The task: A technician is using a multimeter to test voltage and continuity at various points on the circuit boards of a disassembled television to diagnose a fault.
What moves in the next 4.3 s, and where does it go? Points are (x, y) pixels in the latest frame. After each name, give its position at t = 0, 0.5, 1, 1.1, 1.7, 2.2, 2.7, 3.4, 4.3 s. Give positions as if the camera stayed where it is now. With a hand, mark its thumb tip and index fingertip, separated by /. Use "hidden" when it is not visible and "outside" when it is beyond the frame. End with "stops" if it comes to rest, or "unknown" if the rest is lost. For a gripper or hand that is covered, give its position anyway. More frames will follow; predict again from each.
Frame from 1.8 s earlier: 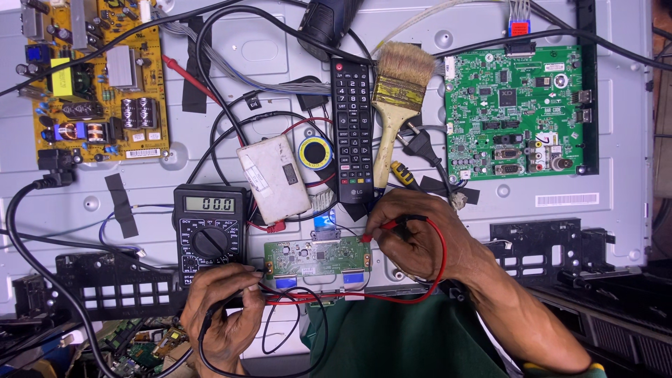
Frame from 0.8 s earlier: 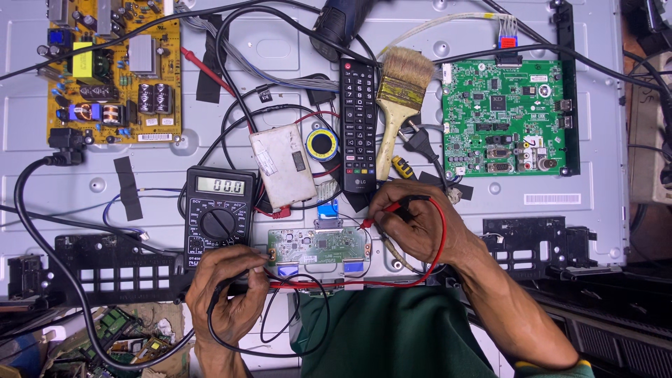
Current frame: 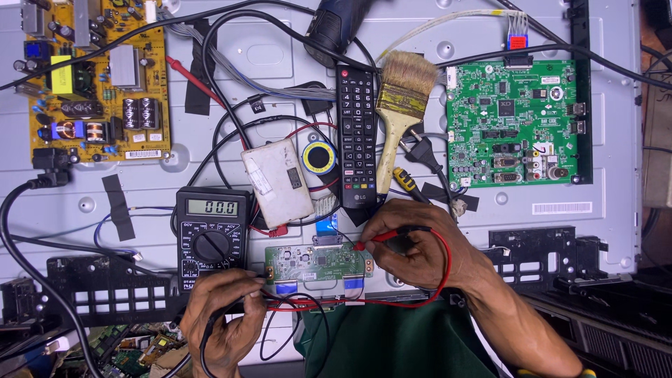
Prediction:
red multimeter probe: (384, 237) (381, 239) (360, 248) (354, 252) (342, 238) (343, 245) (344, 245) (335, 254) (332, 258)
right hand: (371, 241)/(365, 245) (362, 242)/(354, 241) (347, 256)/(333, 248) (343, 261)/(327, 251) (326, 245)/(317, 239) (329, 249)/(316, 248) (330, 248)/(319, 248) (323, 259)/(310, 253) (323, 262)/(304, 255)

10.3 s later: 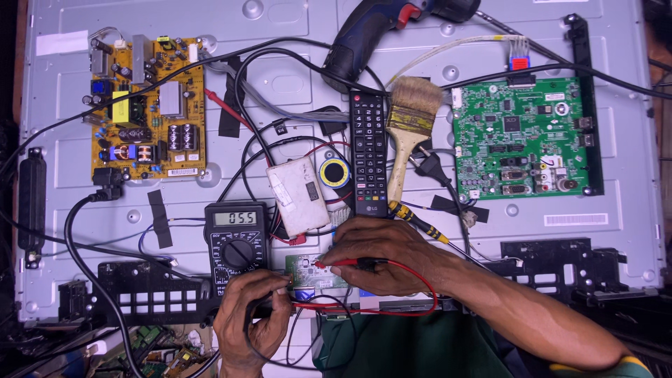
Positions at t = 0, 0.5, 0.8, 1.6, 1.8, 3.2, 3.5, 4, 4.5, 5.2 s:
red multimeter probe: (344, 262) (363, 256) (359, 249) (293, 245) (306, 233) (206, 251) (204, 245) (236, 229) (368, 164) (374, 178)
black multimeter probe: (268, 295) (283, 252) (287, 256) (314, 264) (322, 249) (214, 264) (209, 257) (242, 246) (364, 178) (371, 193)
black power cord plug: (107, 193) (107, 193) (107, 193) (107, 193) (107, 193) (109, 189) (132, 201) (147, 224) (184, 241) (197, 206)
left hand: (277, 290)/(283, 283) (279, 257)/(282, 249) (290, 258)/(291, 239) (281, 261)/(281, 240) (275, 275)/(259, 241) (119, 189)/(95, 200) (141, 201)/(119, 210) (154, 228)/(128, 217) (196, 249)/(155, 230) (236, 224)/(214, 203)
right hand: (336, 269)/(321, 262) (357, 261)/(345, 256) (351, 254)/(330, 247) (289, 264)/(274, 255) (297, 252)/(284, 244) (190, 274)/(180, 264) (189, 266)/(179, 257) (221, 255)/(217, 241) (350, 186)/(347, 169) (368, 201)/(357, 181)

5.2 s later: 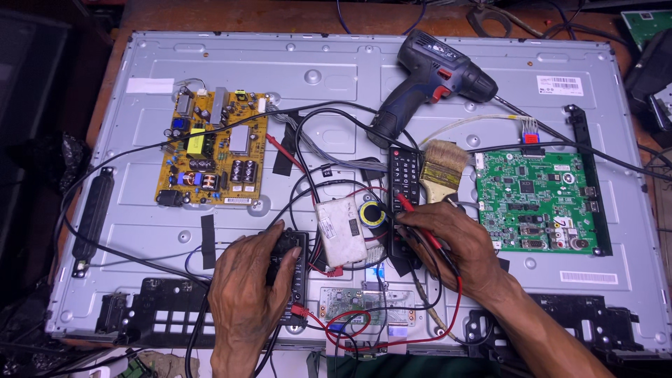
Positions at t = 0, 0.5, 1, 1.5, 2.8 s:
red multimeter probe: (417, 218) (402, 233) (409, 234) (415, 232) (459, 226)
black multimeter probe: (414, 231) (398, 245) (403, 243) (438, 223) (460, 214)
black power cord plug: (258, 231) (264, 214) (264, 214) (264, 214) hidden
left hand: (293, 249)/(279, 228) (340, 272)/(325, 236) (357, 280)/(349, 244) (353, 276)/(340, 237) (343, 271)/(331, 233)
right hand: (410, 238)/(403, 220) (401, 245)/(386, 231) (442, 262)/(405, 217) (458, 228)/(438, 209) (477, 221)/(471, 212)

